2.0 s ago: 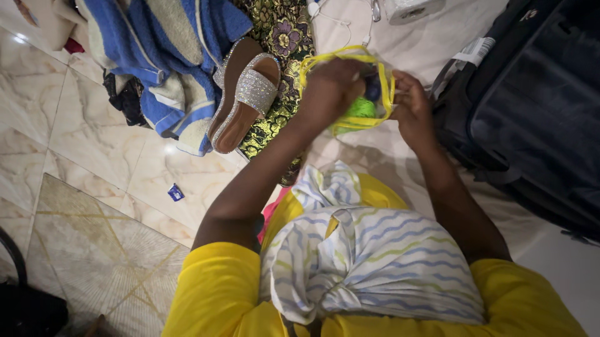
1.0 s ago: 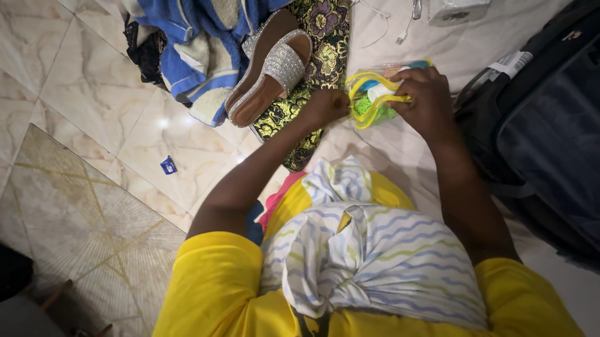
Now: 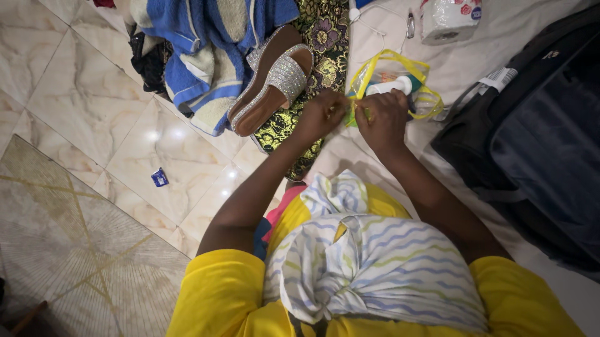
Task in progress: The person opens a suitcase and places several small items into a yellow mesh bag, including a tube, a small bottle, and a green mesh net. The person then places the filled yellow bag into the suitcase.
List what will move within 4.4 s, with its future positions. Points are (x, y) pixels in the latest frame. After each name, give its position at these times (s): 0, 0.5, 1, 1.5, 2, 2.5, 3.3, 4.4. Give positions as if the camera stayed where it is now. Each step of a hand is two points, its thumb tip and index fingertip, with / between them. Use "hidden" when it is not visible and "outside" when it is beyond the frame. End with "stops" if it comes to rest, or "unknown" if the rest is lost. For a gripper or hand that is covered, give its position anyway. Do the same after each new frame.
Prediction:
clear toiletry bag with yellow trim: (390, 87) (386, 94) (399, 100) (400, 109) (410, 108) (411, 102) (401, 117) (405, 91)
left hand: (347, 111)/(348, 102) (352, 116)/(349, 109) (371, 119)/(365, 108) (365, 120)/(362, 114) (410, 109)/(411, 96) (417, 108)/(422, 84) (414, 111)/(422, 99) outside
right hand: (356, 108)/(361, 107) (376, 99)/(385, 97) (381, 103)/(389, 104) (443, 92)/(449, 94) (434, 94)/(434, 95) (426, 93)/(427, 94) (421, 103)/(419, 100) (444, 80)/(446, 78)

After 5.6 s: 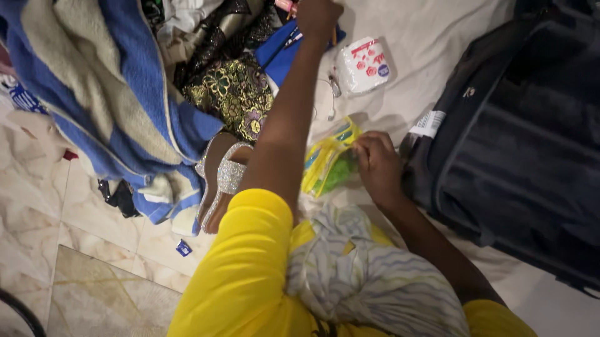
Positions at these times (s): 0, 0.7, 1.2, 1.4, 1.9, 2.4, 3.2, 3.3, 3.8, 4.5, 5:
clear toiletry bag with yellow trim: (330, 161) (347, 170) (340, 185) (331, 186) (324, 184) (335, 186) (341, 184) (340, 183) (345, 182) (331, 186) (334, 196)
green and white toothpaste tube: hidden (352, 167) (332, 177) (335, 180) (338, 184) (283, 189) (351, 192) (350, 191) (356, 186) (336, 191) hidden
orange-yellow toothbrush: hidden (375, 148) (349, 155) (350, 159) (350, 172) (291, 170) hidden hidden hidden (333, 186) (330, 193)
left hand: (335, 6)/(329, 6) (351, 167)/(348, 150) (351, 172)/(345, 167) (354, 174)/(345, 169) (354, 186)/(345, 175) (292, 182)/(283, 174) (345, 179)/(346, 176) (341, 180)/(342, 176) (341, 180)/(343, 175) (322, 188)/(327, 174) (310, 183)/(309, 175)
right hand: (358, 146)/(359, 144) (371, 155)/(373, 142) (363, 181)/(360, 175) (365, 187)/(357, 180) (361, 195)/(363, 179) (360, 208)/(361, 169) (356, 212)/(363, 191) (357, 210)/(365, 188) (369, 198)/(373, 193) (361, 179)/(362, 169) (350, 204)/(349, 180)

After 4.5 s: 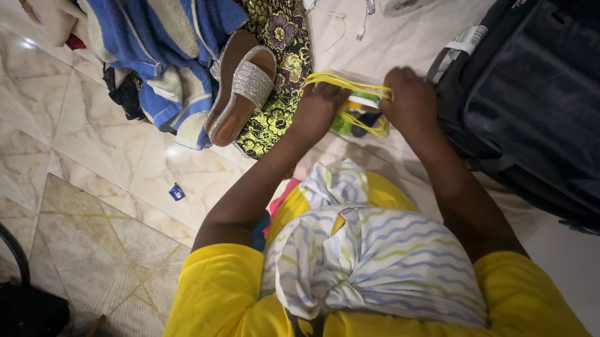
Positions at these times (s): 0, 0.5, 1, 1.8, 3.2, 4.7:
clear toiletry bag with yellow trim: (351, 106) (354, 110) (349, 113) (351, 118) (359, 110) (367, 119)
orange-yellow toothbrush: (352, 105) (351, 105) (343, 111) (333, 110) hidden hidden
left hand: (340, 107)/(348, 92) (330, 94)/(329, 84) (328, 103)/(319, 104) (316, 105)/(311, 95) (337, 96)/(338, 90) (345, 114)/(346, 101)
right hand: (384, 99)/(389, 85) (369, 121)/(373, 91) (359, 92)/(349, 85) (343, 113)/(348, 104) (342, 107)/(342, 95) (405, 120)/(407, 121)

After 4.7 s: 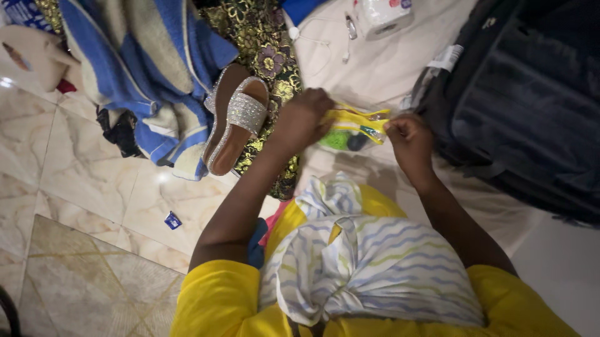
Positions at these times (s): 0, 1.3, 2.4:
clear toiletry bag with yellow trim: (352, 126) (523, 200) (557, 196)
left hand: (331, 123)/(331, 111) (538, 201)/(539, 192) (507, 173)/(513, 158)
right hand: (388, 125)/(390, 126) (514, 204)/(507, 176) (557, 196)/outside

